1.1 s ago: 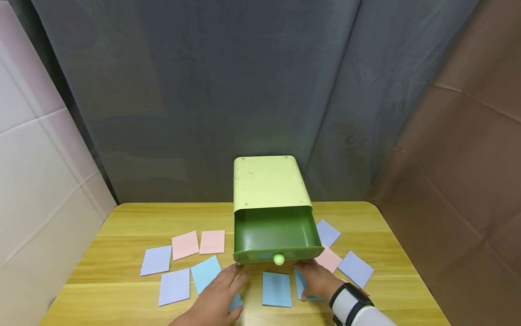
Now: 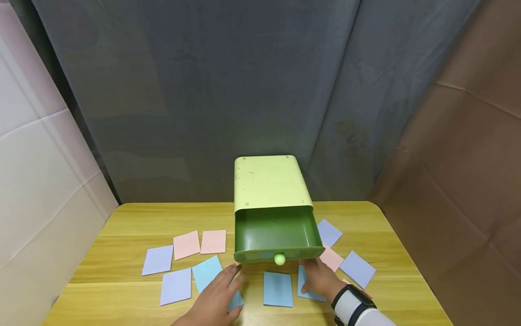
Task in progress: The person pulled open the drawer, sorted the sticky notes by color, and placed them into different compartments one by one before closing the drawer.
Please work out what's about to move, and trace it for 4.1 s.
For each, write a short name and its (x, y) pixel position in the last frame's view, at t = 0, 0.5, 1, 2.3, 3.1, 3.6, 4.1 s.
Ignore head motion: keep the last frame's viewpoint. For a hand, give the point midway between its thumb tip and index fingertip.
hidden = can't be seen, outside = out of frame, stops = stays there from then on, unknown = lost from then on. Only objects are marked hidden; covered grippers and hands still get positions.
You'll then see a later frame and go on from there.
blue sticky note pad: (309, 283) (318, 278) (338, 261) (301, 228) (294, 237) stops
right hand: (306, 275) (311, 262) (342, 251) (305, 225) (293, 239) (290, 233) (292, 230)

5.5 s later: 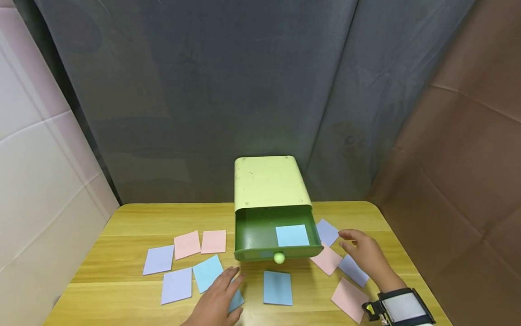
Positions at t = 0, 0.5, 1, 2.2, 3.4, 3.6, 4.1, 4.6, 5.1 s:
blue sticky note pad: (278, 288) (278, 288) (278, 288) (278, 288) (277, 289) (277, 290) (278, 292) (294, 282) (320, 264)
right hand: (346, 240) (331, 255) (313, 261) (287, 284) (287, 286) (288, 286) (289, 285) (304, 276) (334, 260)

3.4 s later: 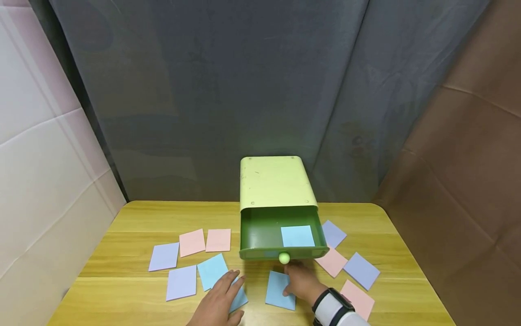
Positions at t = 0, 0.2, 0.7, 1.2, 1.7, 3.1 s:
blue sticky note pad: (281, 290) (281, 290) (282, 292) (298, 282) (325, 266) (318, 217)
right hand: (291, 287) (292, 286) (293, 286) (308, 277) (339, 261) (335, 216)

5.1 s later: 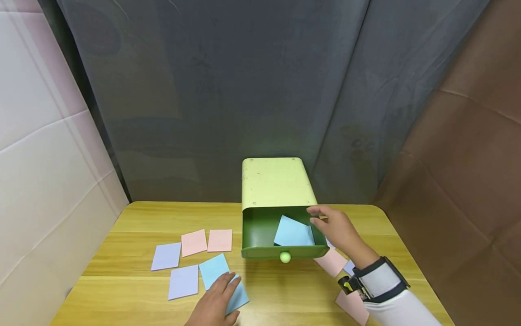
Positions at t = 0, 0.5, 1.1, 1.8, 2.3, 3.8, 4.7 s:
left hand: (246, 294) (242, 296) (238, 288) (220, 268) (215, 268) (216, 270) (218, 266)
right hand: (316, 216) (341, 223) (344, 253) (325, 279) (309, 288) (279, 293) (263, 288)

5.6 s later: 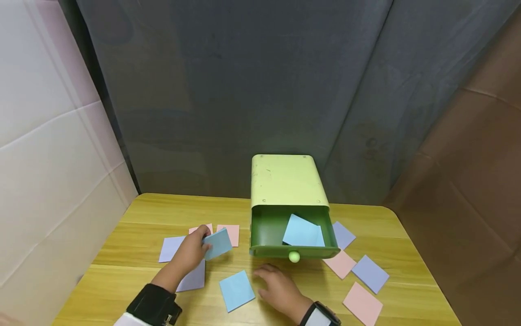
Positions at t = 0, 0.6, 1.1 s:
blue sticky note pad: (217, 244) (227, 220) hidden
left hand: (216, 243) (224, 221) unknown

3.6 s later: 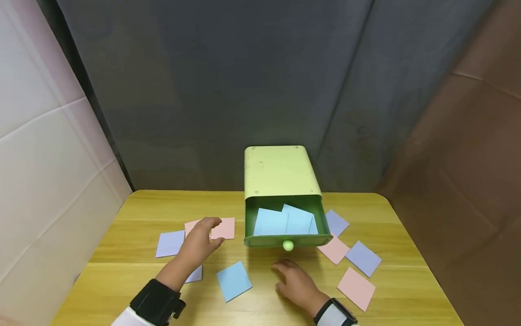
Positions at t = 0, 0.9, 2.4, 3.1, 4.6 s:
blue sticky note pad: (234, 282) (235, 282) (238, 278) (237, 276) (229, 215)
left hand: (229, 233) (239, 277) (242, 278) (240, 272) (227, 215)
right hand: (280, 276) (278, 277) (285, 279) (292, 277) (312, 271)

